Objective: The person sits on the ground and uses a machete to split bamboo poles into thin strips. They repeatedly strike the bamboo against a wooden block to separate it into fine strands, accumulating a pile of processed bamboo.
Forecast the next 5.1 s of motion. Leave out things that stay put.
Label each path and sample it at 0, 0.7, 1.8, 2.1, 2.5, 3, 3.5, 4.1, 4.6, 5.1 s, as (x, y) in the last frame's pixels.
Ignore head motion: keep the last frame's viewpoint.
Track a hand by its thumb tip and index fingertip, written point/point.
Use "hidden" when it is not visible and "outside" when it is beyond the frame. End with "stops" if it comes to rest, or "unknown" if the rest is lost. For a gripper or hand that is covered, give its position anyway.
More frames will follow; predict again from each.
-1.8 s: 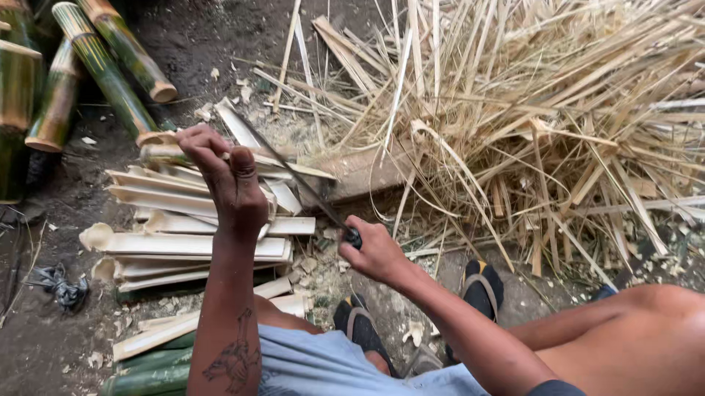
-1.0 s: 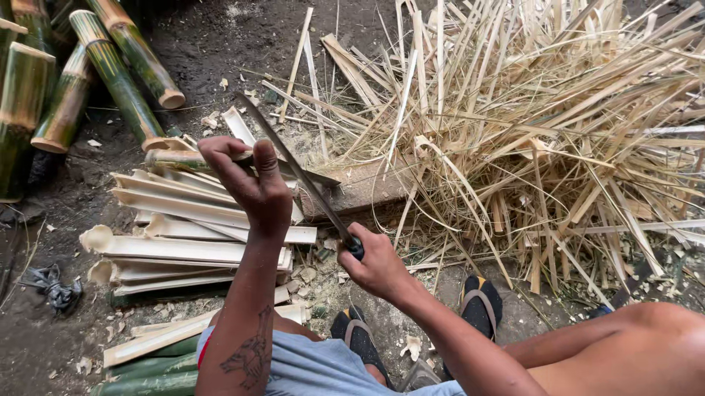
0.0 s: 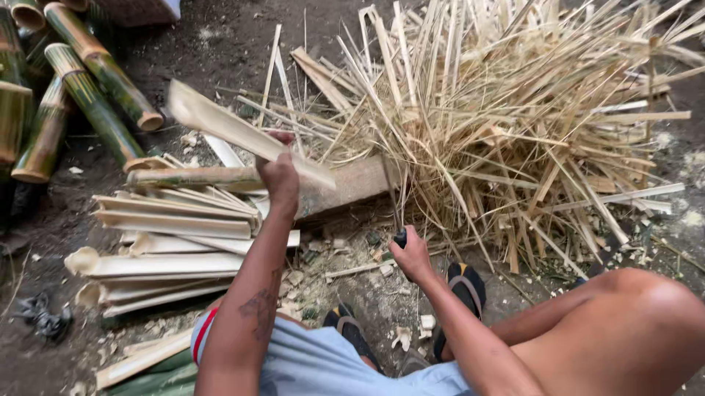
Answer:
machete: (393, 204) (307, 214) (309, 214) (320, 216) (350, 209) (350, 199) (357, 203) (338, 205) (352, 209) (204, 209)
split bamboo slat: (251, 136) (261, 197) (265, 201) (270, 196) (250, 183) (265, 186) (261, 188) (252, 168) (258, 160) (34, 270)
left hand: (289, 154)/(284, 139) (204, 185)/(215, 187) (213, 185)/(216, 183) (221, 183)/(225, 183) (179, 172)/(196, 153) (196, 176)/(234, 170) (204, 170)/(235, 163) (238, 143)/(207, 140) (244, 139)/(209, 137) (48, 257)/(9, 269)
right hand: (392, 244)/(402, 239) (331, 249)/(336, 251) (349, 250)/(355, 249) (350, 262)/(356, 260) (364, 246)/(373, 248) (362, 237)/(368, 243) (371, 237)/(375, 241) (357, 241)/(360, 243) (368, 244)/(376, 249) (280, 266)/(293, 257)

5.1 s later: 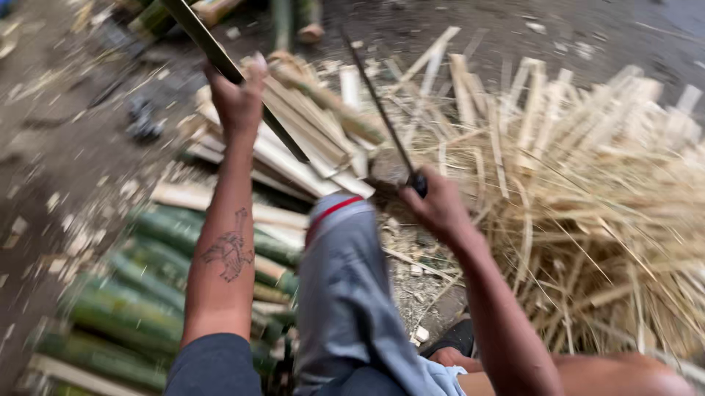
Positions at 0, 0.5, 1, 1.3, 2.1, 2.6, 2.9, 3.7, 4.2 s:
machete: (383, 116) (257, 231) (313, 159) (319, 146) (413, 85) (548, 102) (421, 187) (560, 100) (539, 116)
split bamboo slat: (233, 75) (183, 274) (210, 275) (210, 275) (210, 275) (210, 275) (210, 275) hidden hidden
split bamboo slat with a node end: (281, 154) (281, 154) (281, 154) (281, 154) (288, 58) (412, 127) (422, 120) (466, 158) (474, 185)
left hand: (260, 72)/(228, 61) (216, 266)/(169, 277) (300, 207)/(304, 181) (303, 187)/(311, 164) (274, 4)/outside (417, 77)/(417, 82) (430, 73)/(429, 78) (473, 178)/(474, 155) (477, 202)/(480, 183)
right hand: (400, 194)/(410, 196) (266, 251)/(282, 246) (326, 204)/(339, 212) (331, 196)/(343, 206) (394, 147)/(405, 147) (489, 167)/(510, 156) (416, 201)/(423, 202) (528, 203)/(539, 185) (524, 243)/(533, 217)

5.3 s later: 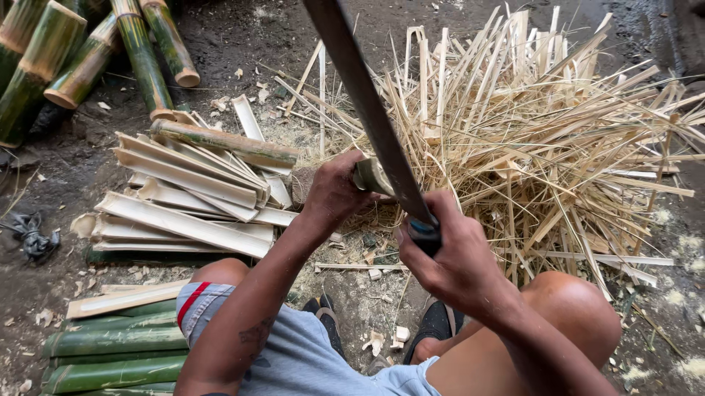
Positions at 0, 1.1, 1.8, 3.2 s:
machete: (372, 116) (351, 105) (331, 160) (341, 178)
split bamboo slat with a node end: (372, 176) (361, 165) (329, 153) (304, 136)
left hand: (382, 187)/(367, 172) (358, 170)/(328, 149) (302, 71)/(301, 95) (283, 82)/(293, 92)
right hand: (399, 235)/(414, 217) (401, 210)/(417, 192) (370, 211)/(374, 205) (346, 217)/(354, 208)

